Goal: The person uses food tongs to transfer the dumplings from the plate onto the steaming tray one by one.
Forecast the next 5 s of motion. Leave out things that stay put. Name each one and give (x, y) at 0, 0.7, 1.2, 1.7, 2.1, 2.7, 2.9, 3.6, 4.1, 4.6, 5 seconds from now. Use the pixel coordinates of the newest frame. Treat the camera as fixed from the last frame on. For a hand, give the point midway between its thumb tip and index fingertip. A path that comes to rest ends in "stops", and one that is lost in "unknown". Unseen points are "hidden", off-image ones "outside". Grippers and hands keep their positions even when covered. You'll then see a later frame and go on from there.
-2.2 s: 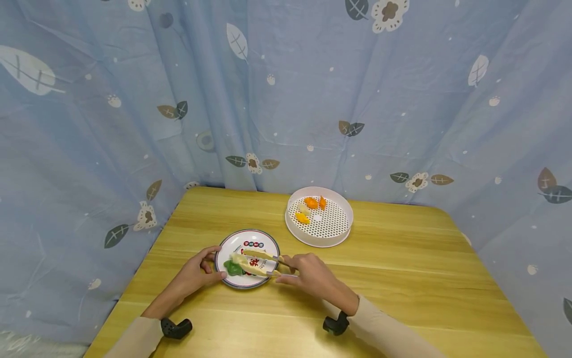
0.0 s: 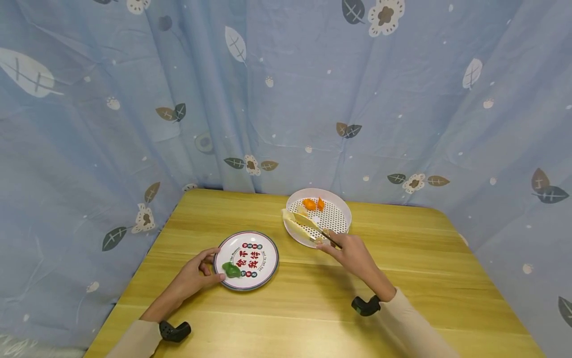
cream-tipped food tongs: (311, 230) (332, 222) (333, 224) (331, 222) (333, 220) (317, 226) (311, 229) (293, 248) (275, 259) (265, 272) (262, 276)
white dumpling: (288, 214) (312, 209) (316, 211) stops
right hand: (319, 239) (339, 233) (341, 238) (342, 238) (339, 232) (323, 234) (318, 241) (302, 264) (284, 272) (274, 282) (269, 278)

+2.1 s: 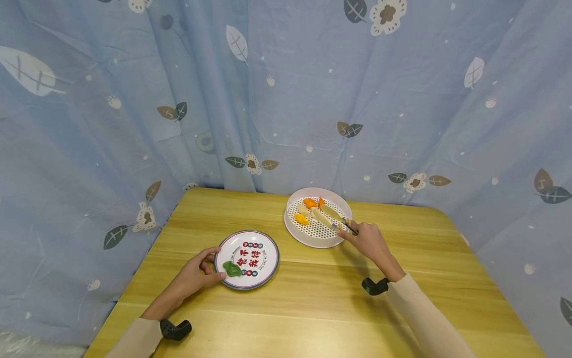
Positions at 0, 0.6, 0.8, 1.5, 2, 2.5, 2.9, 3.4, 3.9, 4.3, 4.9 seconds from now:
cream-tipped food tongs: (333, 220) (318, 225) (312, 228) (293, 248) (276, 258) (265, 271) (262, 275) (261, 275) (266, 264) (278, 256) (300, 244)
green dumpling: (231, 268) (231, 268) (231, 268) (231, 268) (231, 268) (231, 268) (231, 268) (233, 266) (239, 252) (251, 243) (274, 229)
right hand: (340, 231) (324, 233) (318, 240) (302, 263) (285, 271) (275, 281) (269, 277) (269, 278) (277, 274) (288, 270) (307, 259)

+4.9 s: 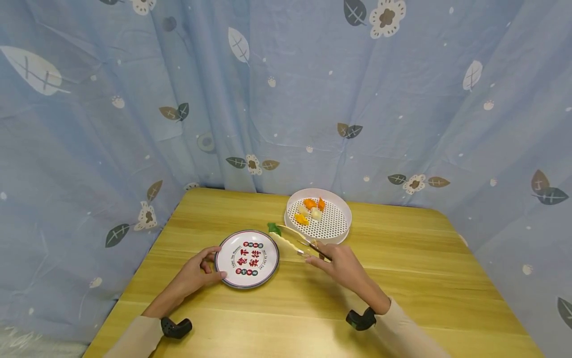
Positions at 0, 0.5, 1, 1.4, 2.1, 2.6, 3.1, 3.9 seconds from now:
cream-tipped food tongs: (299, 244) (323, 236) (337, 230) (337, 229) (333, 228) (332, 226) (321, 230) (292, 260)
green dumpling: (274, 229) (300, 220) (317, 215) (317, 217) (315, 220) stops
right hand: (307, 259) (329, 246) (343, 244) (346, 245) (343, 244) (339, 237) (331, 251) (306, 275)

